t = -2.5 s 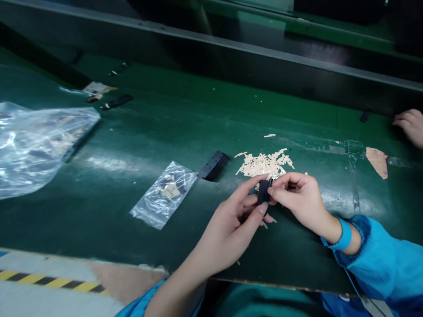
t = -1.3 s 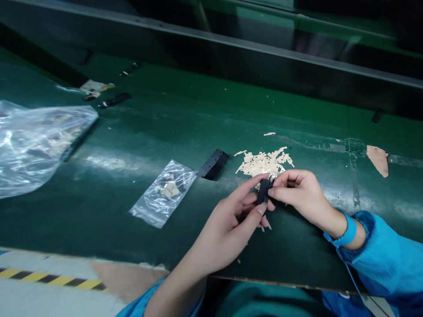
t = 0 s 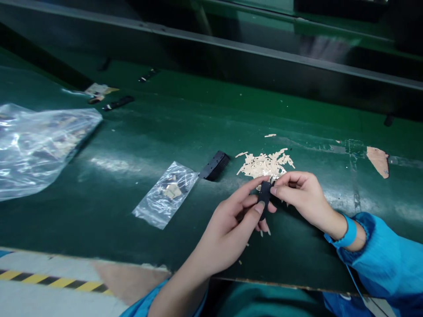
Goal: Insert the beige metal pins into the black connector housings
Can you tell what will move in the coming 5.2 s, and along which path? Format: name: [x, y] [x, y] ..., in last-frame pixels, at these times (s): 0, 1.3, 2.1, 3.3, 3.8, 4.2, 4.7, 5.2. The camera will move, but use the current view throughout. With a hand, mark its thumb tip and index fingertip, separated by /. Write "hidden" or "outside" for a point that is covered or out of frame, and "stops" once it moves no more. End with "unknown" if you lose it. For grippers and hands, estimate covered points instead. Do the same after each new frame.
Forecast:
black connector housing: [264, 197] [252, 207] [251, 219] hidden [272, 181] [305, 106] stops
left hand: [261, 204]/[269, 179] [259, 203]/[269, 179] [262, 208]/[277, 201] [268, 230]/[275, 245] [246, 199]/[251, 176] [230, 227]/[236, 222] [230, 203]/[240, 193] [236, 233]/[252, 228]
right hand: [270, 192]/[275, 195] [261, 204]/[274, 209] [273, 199]/[279, 192] [274, 236]/[274, 223] [292, 177]/[294, 170] [265, 210]/[270, 207] [260, 224]/[262, 224] [252, 234]/[263, 232]

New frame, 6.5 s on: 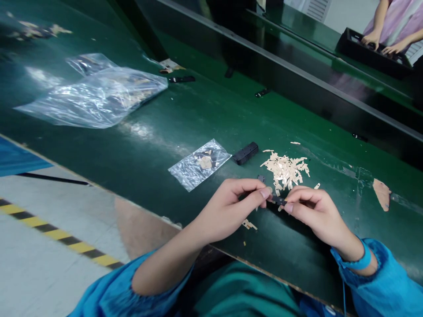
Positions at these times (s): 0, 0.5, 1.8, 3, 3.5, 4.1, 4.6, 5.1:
small black insert with pins: [278, 201] [279, 198] [287, 194] [291, 198] [294, 190] [290, 197] [289, 199] [288, 203]
left hand: [270, 190]/[265, 211] [274, 189]/[270, 204] [277, 188]/[282, 195] [285, 199]/[290, 204] [277, 191]/[283, 196] [284, 198]/[288, 203] [282, 200]/[287, 207] [283, 206]/[290, 213]
right hand: [282, 206]/[282, 213] [285, 204]/[280, 198] [295, 197]/[290, 203] [297, 199]/[290, 207] [301, 189]/[295, 193] [295, 198]/[290, 207] [296, 200]/[289, 207] [293, 205]/[286, 211]

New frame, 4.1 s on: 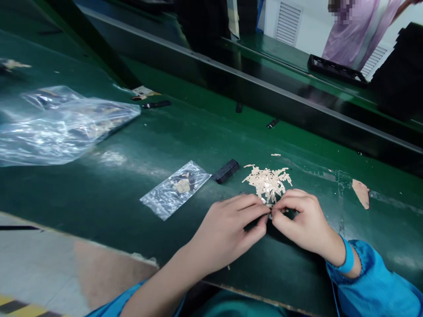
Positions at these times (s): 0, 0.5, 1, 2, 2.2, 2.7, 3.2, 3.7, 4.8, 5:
black connector housing: [240, 214] [240, 214] hidden hidden hidden hidden hidden hidden [248, 202] [257, 202]
small black insert with pins: [271, 211] [271, 213] [270, 218] [272, 202] [278, 204] [270, 205] [272, 204] [272, 209] [265, 209] [266, 207]
left hand: [264, 213]/[270, 217] [263, 216]/[269, 222] [263, 221]/[271, 228] [273, 206]/[265, 220] [272, 200]/[275, 214] [270, 209]/[272, 219] [273, 208]/[274, 212] [275, 203]/[264, 214] [249, 209]/[252, 202] [257, 214]/[262, 196]
right hand: [276, 211]/[272, 221] [278, 213]/[272, 221] [275, 218]/[269, 226] [274, 203]/[275, 202] [278, 198]/[280, 200] [275, 205]/[272, 194] [273, 201]/[277, 205] [267, 210]/[273, 213] [265, 210]/[266, 212] [265, 207]/[267, 209]

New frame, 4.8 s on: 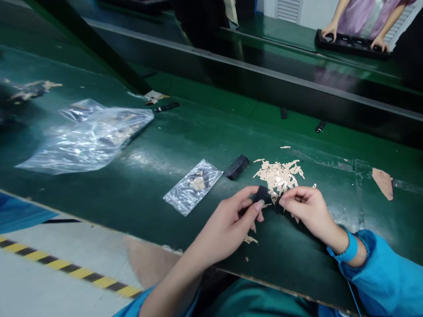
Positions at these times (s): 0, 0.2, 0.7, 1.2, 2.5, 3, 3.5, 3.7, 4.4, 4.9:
black connector housing: [260, 195] [270, 194] [271, 196] [271, 195] [276, 193] [277, 194] [278, 194] [278, 194] stops
left hand: [262, 203]/[264, 196] [270, 208]/[274, 189] [268, 216]/[276, 187] [267, 216]/[278, 186] [266, 218]/[276, 187] [269, 217]/[278, 188] stops

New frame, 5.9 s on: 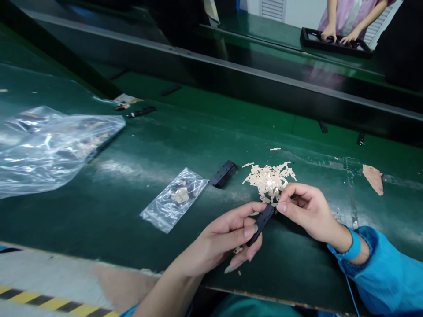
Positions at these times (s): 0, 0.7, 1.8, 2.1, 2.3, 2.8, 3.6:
black connector housing: [260, 224] [258, 240] [306, 127] stops
beige metal pin: hidden hidden [249, 234] [261, 214] [266, 213] [270, 211] [270, 216]
left hand: [257, 226]/[272, 212] [261, 232]/[269, 226] [244, 229]/[243, 237] [256, 212]/[260, 214] [260, 216]/[271, 216] [255, 206]/[254, 214] [265, 214]/[272, 218]
right hand: [273, 206]/[279, 209] [266, 243]/[266, 228] [257, 235]/[257, 242] [266, 217]/[264, 223] [270, 213]/[265, 221] [279, 213]/[275, 222] [277, 215]/[275, 225]

